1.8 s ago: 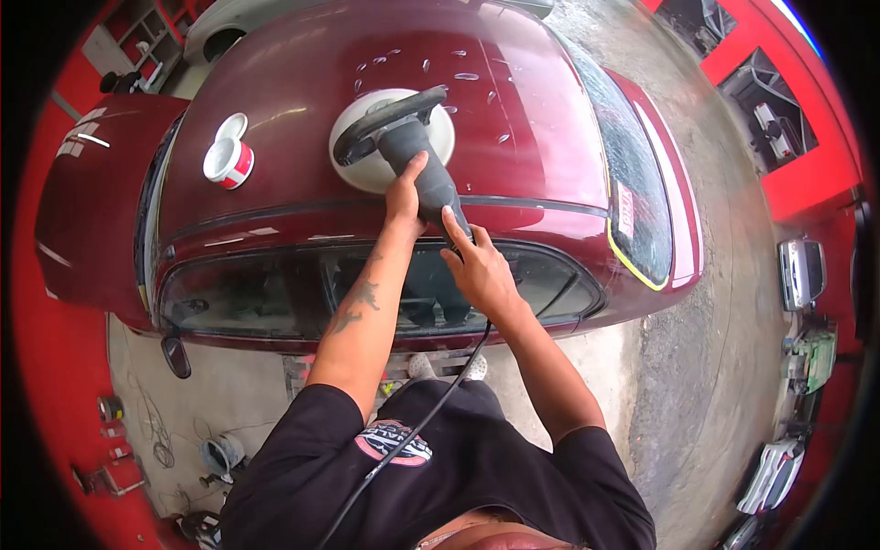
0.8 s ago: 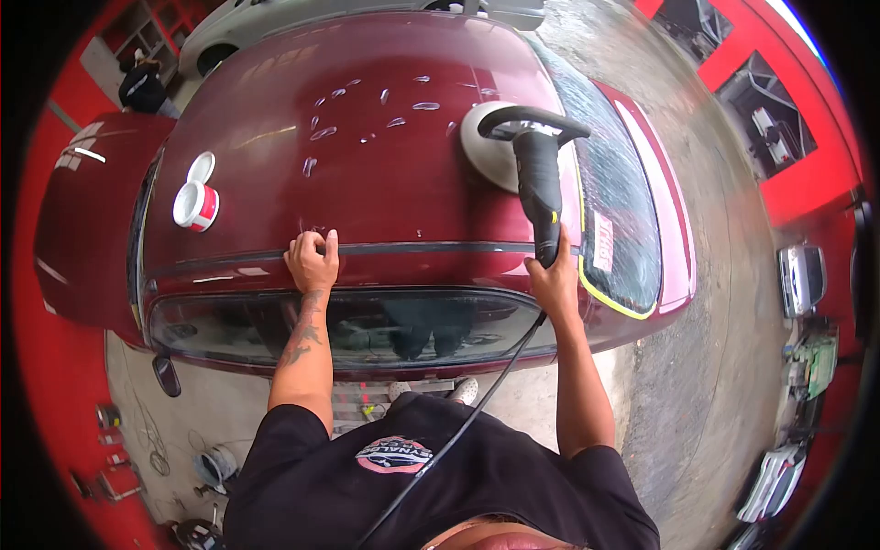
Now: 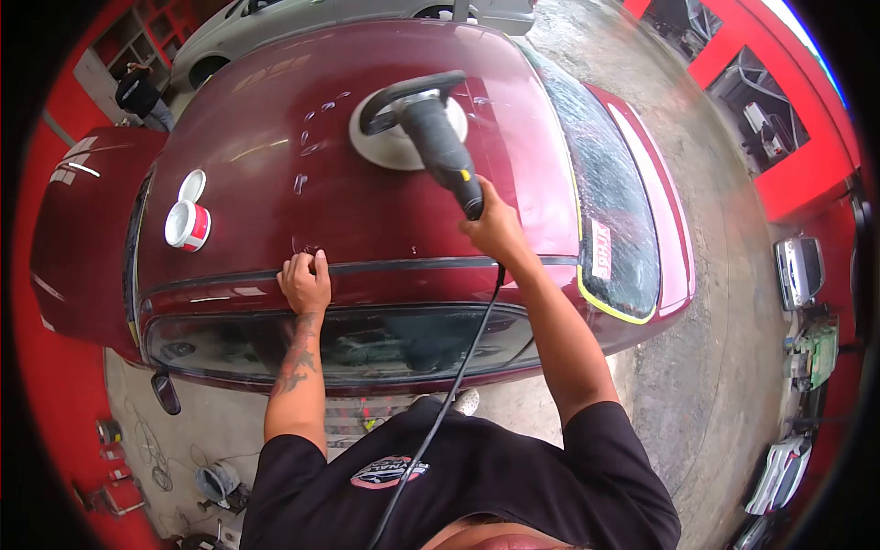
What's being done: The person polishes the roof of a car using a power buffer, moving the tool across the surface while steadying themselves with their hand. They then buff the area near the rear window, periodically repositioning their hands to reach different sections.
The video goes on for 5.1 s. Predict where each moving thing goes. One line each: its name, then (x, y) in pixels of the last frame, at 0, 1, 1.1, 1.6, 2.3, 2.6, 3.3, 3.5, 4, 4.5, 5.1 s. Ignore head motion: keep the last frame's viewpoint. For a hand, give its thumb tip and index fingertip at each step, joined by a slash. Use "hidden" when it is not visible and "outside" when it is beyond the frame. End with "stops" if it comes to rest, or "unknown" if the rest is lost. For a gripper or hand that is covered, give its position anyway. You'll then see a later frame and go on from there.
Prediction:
power buffer with white pad: (425, 125) (319, 104) (311, 109) (477, 90) (427, 88) (343, 123) (409, 159) (364, 169) (313, 143) (437, 91) (445, 74)
right hand: (462, 221)/(478, 174) (372, 163)/(373, 129) (369, 169)/(369, 134) (495, 165)/(508, 143) (459, 164)/(469, 133) (402, 193)/(404, 153) (475, 257)/(477, 209) (438, 266)/(437, 214) (383, 212)/(379, 171) (464, 169)/(475, 141) (464, 142)/(478, 125)

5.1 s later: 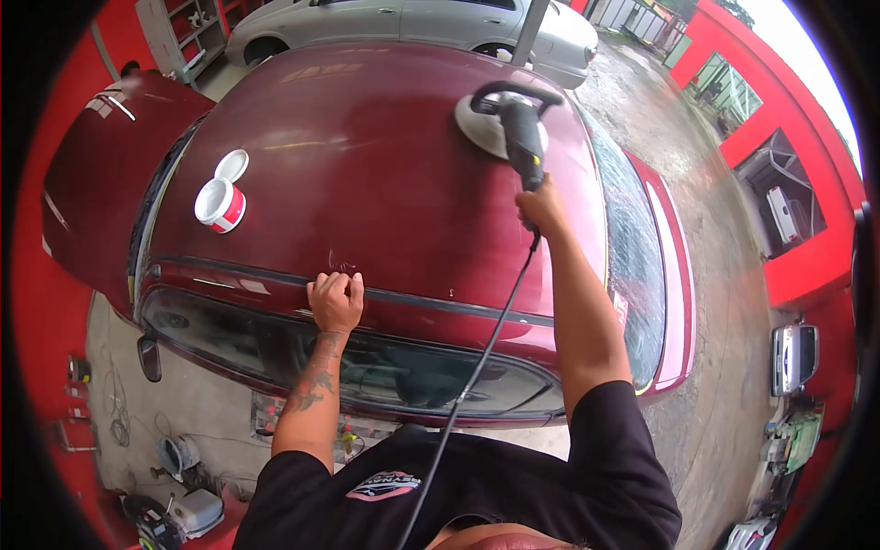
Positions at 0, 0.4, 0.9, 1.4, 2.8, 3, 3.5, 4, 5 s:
power buffer with white pad: (517, 126) (373, 126) (521, 150) (573, 217) (416, 284) (492, 296) (449, 293) (336, 266) (602, 319)
left hand: (358, 274)/(348, 291) (358, 273)/(347, 292) (358, 273)/(347, 290) (360, 272)/(349, 289) (379, 257)/(373, 253) (478, 271)/(464, 262) (415, 280)/(405, 272) (280, 234)/(278, 247) (616, 289)/(586, 281)
right hand: (520, 198)/(535, 184) (420, 200)/(422, 168) (533, 233)/(547, 209) (573, 317)/(589, 286) (390, 394)/(428, 363) (434, 397)/(478, 372) (413, 398)/(451, 372) (360, 380)/(382, 336) (540, 403)/(565, 382)

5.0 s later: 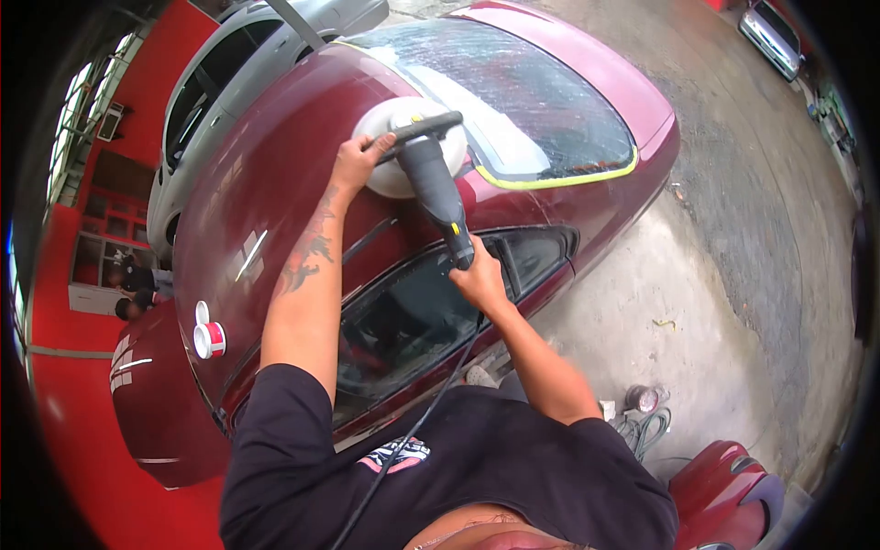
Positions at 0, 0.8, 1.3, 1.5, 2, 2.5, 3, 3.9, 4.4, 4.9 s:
power buffer with white pad: (422, 162) (285, 272) (295, 221) (349, 172) (326, 187) (252, 269) (339, 174) (245, 225) (317, 123) (237, 169)
left hand: (392, 136)/(379, 155) (242, 290)/(255, 298) (246, 220)/(262, 233) (304, 158)/(313, 179) (291, 178)/(302, 197) (221, 282)/(240, 294) (270, 309)/(273, 320) stops
right hand: (454, 269)/(467, 233) (370, 316)/(353, 287) (363, 276)/(356, 228) (415, 239)/(413, 189) (410, 251)/(393, 194) (320, 303)/(299, 257) (403, 241)/(404, 201) (303, 256)/(296, 226) (356, 173)/(365, 152) (277, 194)/(282, 172)

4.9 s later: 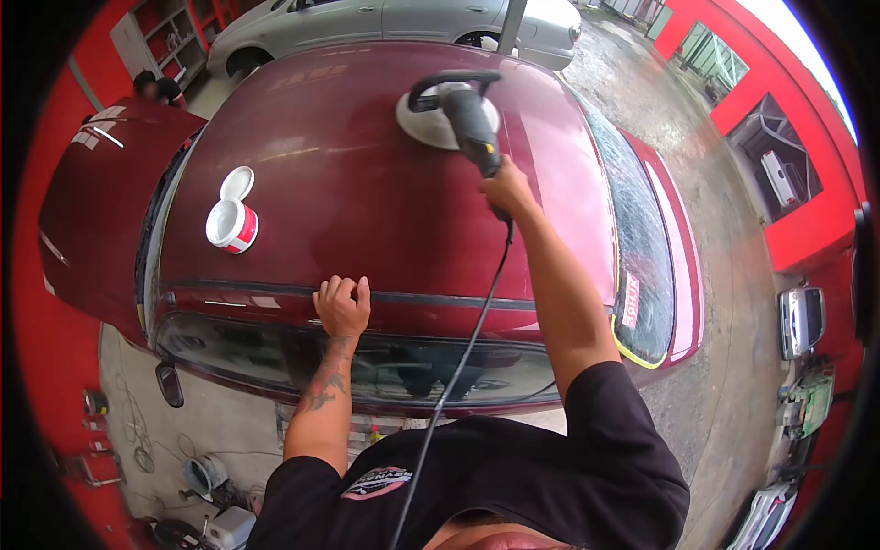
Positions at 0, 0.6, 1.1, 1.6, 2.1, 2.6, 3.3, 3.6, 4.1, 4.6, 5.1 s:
power buffer with white pad: (462, 114) (461, 109) (596, 158) (445, 108) (453, 120) (583, 158) (411, 129) (473, 144) (565, 175) (417, 173) (550, 218)
right hand: (481, 186)/(497, 169) (483, 177)/(496, 163) (587, 216)/(598, 208) (470, 179)/(483, 163) (483, 195)/(495, 178) (576, 225)/(583, 220) (458, 207)/(469, 186) (510, 229)/(520, 209) (572, 259)/(581, 246) (467, 261)/(475, 230) (563, 322)/(578, 295)

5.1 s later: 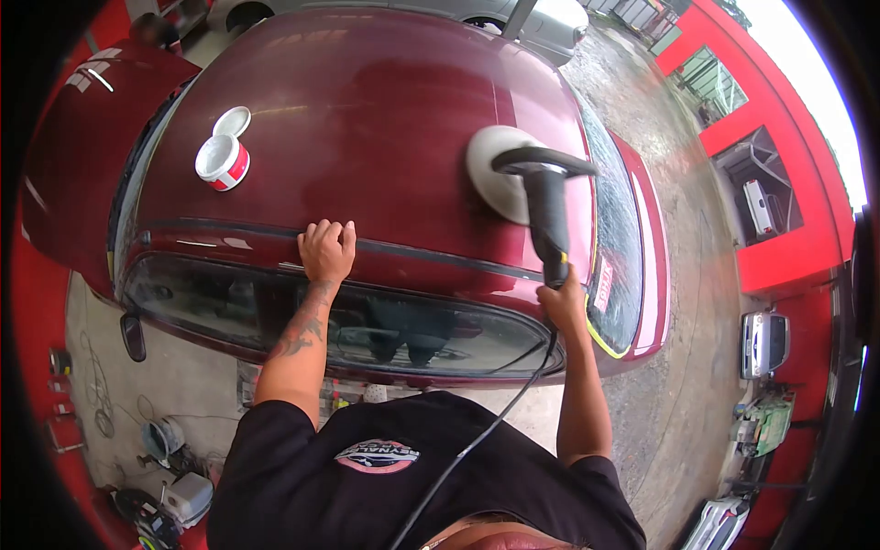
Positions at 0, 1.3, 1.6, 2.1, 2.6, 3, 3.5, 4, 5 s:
power buffer with white pad: (540, 190) (392, 133) (387, 94) (494, 95) (555, 132) (445, 93) (478, 123) (564, 185) (392, 181)
left hand: (351, 223)/(340, 238) (347, 222)/(340, 238) (346, 222)/(340, 238) (344, 221)/(337, 238) (346, 221)/(338, 239) (346, 221)/(337, 237) (346, 221)/(338, 239) (347, 222)/(340, 238) (355, 145)/(351, 152)
right hand: (544, 289)/(559, 266) (439, 230)/(449, 196) (427, 173)/(439, 152) (505, 166)/(518, 157) (550, 197)/(561, 191) (472, 174)/(486, 158) (501, 212)/(513, 195) (557, 271)/(568, 260) (431, 288)/(448, 247)

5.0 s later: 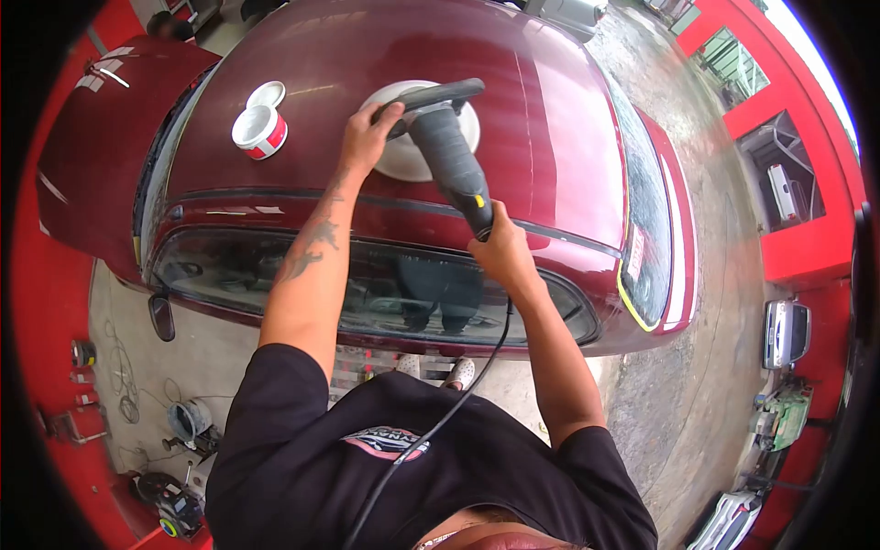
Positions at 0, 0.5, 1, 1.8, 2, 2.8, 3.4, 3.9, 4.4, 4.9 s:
power buffer with white pad: (437, 139) (560, 199) (537, 201) (455, 184) (522, 195) (627, 237) (535, 195) (452, 166) (573, 183) (563, 173)
left hand: (401, 104)/(394, 113) (564, 165)/(545, 165) (532, 181)/(511, 174) (417, 155)/(397, 161) (503, 162)/(472, 162) (635, 205)/(611, 198) (494, 157)/(476, 167) (378, 128)/(373, 151) (559, 148)/(532, 151) (556, 142)/(525, 138)
right hand: (477, 241)/(492, 203) (549, 299)/(570, 278) (513, 301)/(543, 277) (445, 300)/(467, 268) (490, 304)/(511, 277) (579, 312)/(595, 294) (542, 299)/(548, 274) (491, 254)/(508, 219) (575, 276)/(595, 249) (569, 268)/(589, 238)

